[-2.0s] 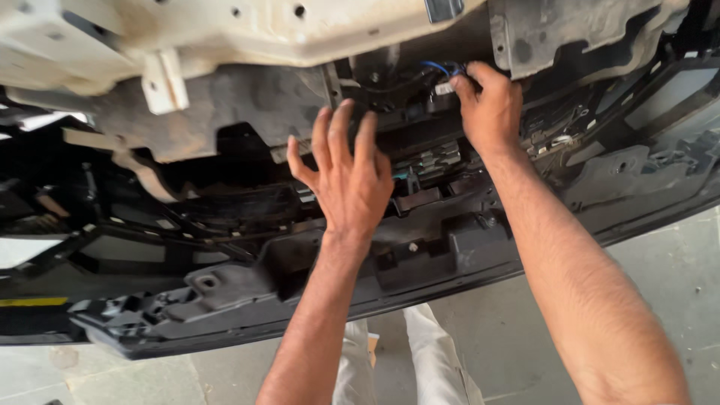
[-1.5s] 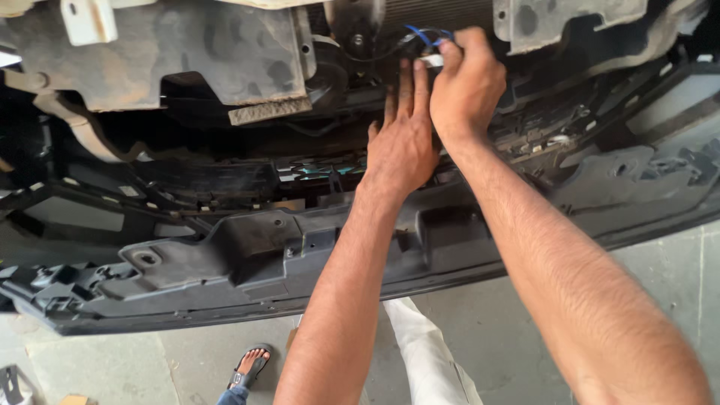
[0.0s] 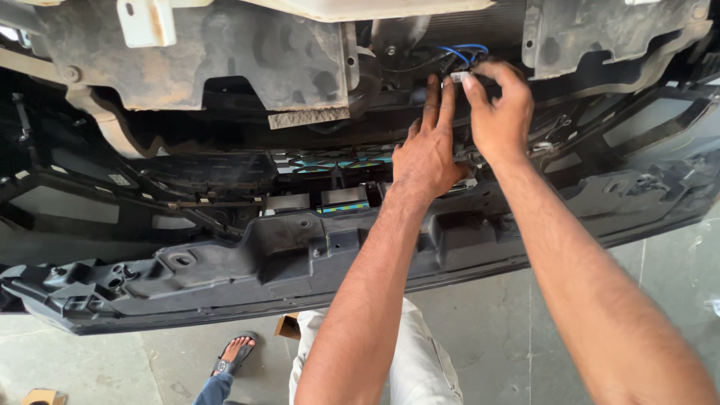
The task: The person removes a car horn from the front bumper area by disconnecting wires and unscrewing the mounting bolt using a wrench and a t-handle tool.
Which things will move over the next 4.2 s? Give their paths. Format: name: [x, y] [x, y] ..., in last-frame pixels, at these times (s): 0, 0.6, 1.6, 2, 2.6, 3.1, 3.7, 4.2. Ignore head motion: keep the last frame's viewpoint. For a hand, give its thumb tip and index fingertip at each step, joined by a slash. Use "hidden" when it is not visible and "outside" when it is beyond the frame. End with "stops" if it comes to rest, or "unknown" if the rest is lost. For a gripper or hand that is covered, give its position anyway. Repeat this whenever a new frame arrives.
pair of blue horn wires with connectors: [464, 51] [462, 53] [452, 72] [462, 62] [465, 61] [465, 61] [465, 61] [457, 58]
left hand: [461, 179]/[447, 79] [470, 166]/[439, 75] [440, 119]/[417, 104] [413, 85]/[414, 95] [398, 85]/[410, 85] [402, 77]/[404, 80] [400, 74]/[408, 79] [423, 125]/[426, 125]
right hand: [467, 79]/[475, 68] [459, 65]/[466, 82] [465, 120]/[499, 91] [475, 78]/[487, 57] [438, 94]/[467, 66] [438, 103]/[469, 70] [441, 102]/[471, 67] [464, 70]/[474, 54]

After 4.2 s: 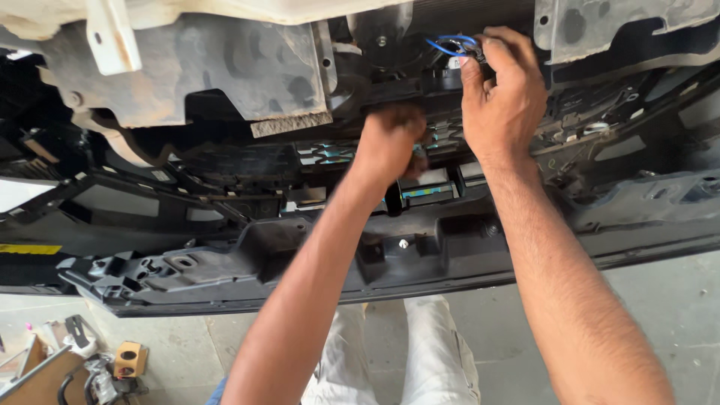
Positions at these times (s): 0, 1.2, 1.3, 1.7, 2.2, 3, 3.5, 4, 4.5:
pair of blue horn wires with connectors: [453, 45] [425, 100] [433, 98] [438, 99] [436, 104] [411, 111] [390, 117] stops
left hand: [418, 122]/[424, 120] [415, 115]/[393, 125] [385, 146]/[344, 140] [341, 104]/[312, 91] [362, 115]/[344, 90] [361, 92]/[356, 78] [324, 113]/[321, 106] [332, 121]/[329, 119] [330, 119]/[328, 124]
right hand: [463, 59]/[476, 39] [437, 146]/[445, 134] [434, 144]/[452, 137] [435, 141]/[455, 130] [436, 143]/[455, 134] [355, 37]/[344, 20] [350, 35]/[353, 36] [372, 42]/[368, 55] [378, 42]/[372, 55]

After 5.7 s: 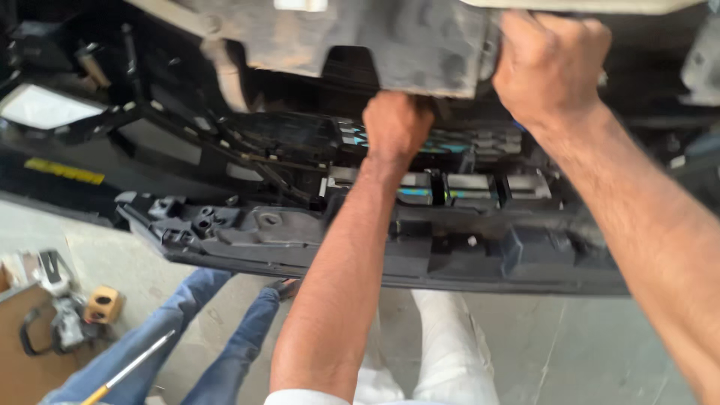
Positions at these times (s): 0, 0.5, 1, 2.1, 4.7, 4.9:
short blue wire with metal terminal: hidden [534, 45] [538, 29] stops
left hand: [417, 96]/[409, 103] [412, 96]/[411, 84] [412, 53]/[408, 41] [390, 19]/[385, 20] [435, 77]/[431, 61] [438, 80]/[436, 60]
right hand: [517, 28]/[513, 50] [530, 64]/[534, 50] [460, 85]/[495, 51] [462, 96]/[499, 58] [523, 57]/[510, 43] [517, 88]/[528, 61]

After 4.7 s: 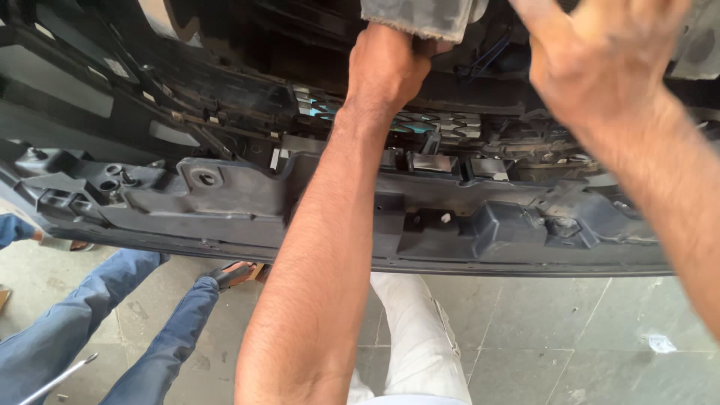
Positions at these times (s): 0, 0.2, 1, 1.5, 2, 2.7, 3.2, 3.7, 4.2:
green screwdriver handle: hidden hidden hidden hidden outside outside [434, 235] [485, 193] [501, 203]
yellow screwdriver shaft: hidden hidden hidden outside outside outside [504, 293] [617, 167] [589, 70]
left hand: [435, 45]/[431, 26] [436, 49]/[437, 26] [432, 54]/[429, 36] [439, 67]/[424, 35] outside outside/[339, 391] [423, 236]/[434, 233] [493, 204]/[432, 222] [501, 39]/[459, 2]
right hand: [554, 15]/outside [531, 58]/[546, 28] [503, 36]/outside [509, 129]/[512, 94] [406, 240]/[396, 235] [393, 341]/[376, 305] [498, 298]/[499, 278] [603, 217]/[591, 184] [580, 111]/[590, 48]

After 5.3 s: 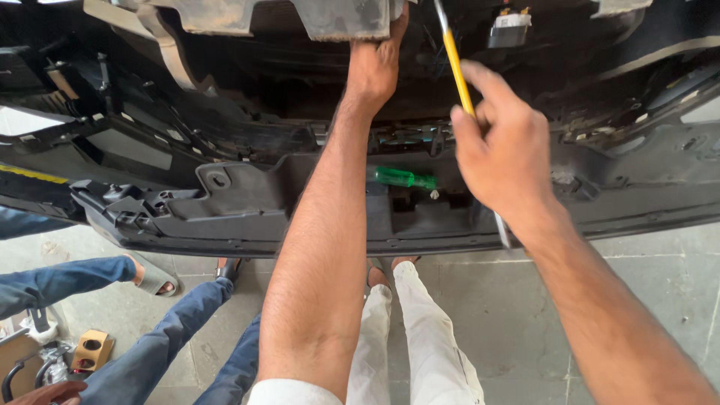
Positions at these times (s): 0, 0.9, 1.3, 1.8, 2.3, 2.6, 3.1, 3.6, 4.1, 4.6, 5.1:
yellow screwdriver shaft: [459, 77] [432, 155] [440, 173] [449, 194] stops
silver wrench: hidden hidden outside outside [582, 142] [534, 12] [510, 20] [504, 6] [509, 17] [508, 21] [506, 13]
left hand: [396, 22]/outside [349, 288]/[342, 284] [292, 395]/outside outside [475, 126]/[419, 80] [481, 52]/[390, 34] [452, 37]/[429, 21] [440, 45]/[416, 45] [439, 48]/[426, 47] [441, 48]/[424, 47] [439, 49]/[420, 49]
right hand: [460, 115]/[467, 67] [411, 184]/[403, 182] [426, 262]/[424, 257] [402, 398]/[391, 367] [589, 161]/[591, 155] [541, 23]/[543, 20] [518, 26]/[524, 34] [516, 14]/[522, 18] [518, 30]/[527, 36] [514, 33]/[523, 41] [519, 27]/[529, 34]

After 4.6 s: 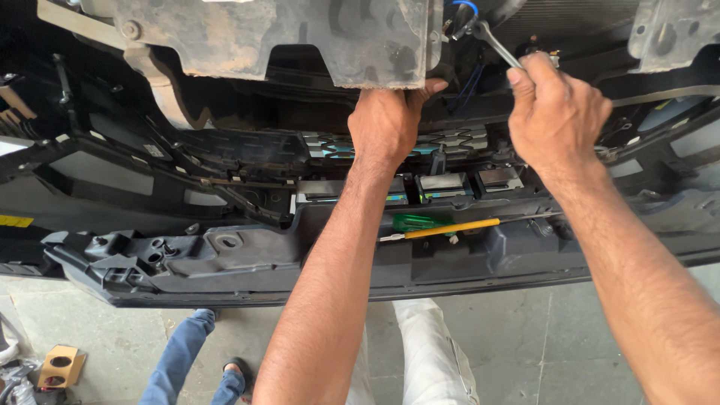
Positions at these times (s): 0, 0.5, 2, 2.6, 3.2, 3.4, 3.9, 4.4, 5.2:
silver wrench: [510, 58] [509, 53] [518, 27] [513, 49] [508, 74] [501, 57] [503, 29] [499, 63] hidden
left hand: [443, 85]/[422, 77] [441, 86]/[418, 78] [440, 86]/[415, 73] [434, 85]/[414, 80] [430, 83]/[406, 77] [426, 82]/[409, 84] stops
right hand: [514, 71]/[522, 77] [521, 68]/[530, 73] [543, 40]/[562, 35] [522, 50]/[529, 37] [514, 82]/[528, 81] [510, 67]/[519, 73] [516, 55]/[530, 59] [502, 65]/[509, 60] [473, 55]/[480, 53]

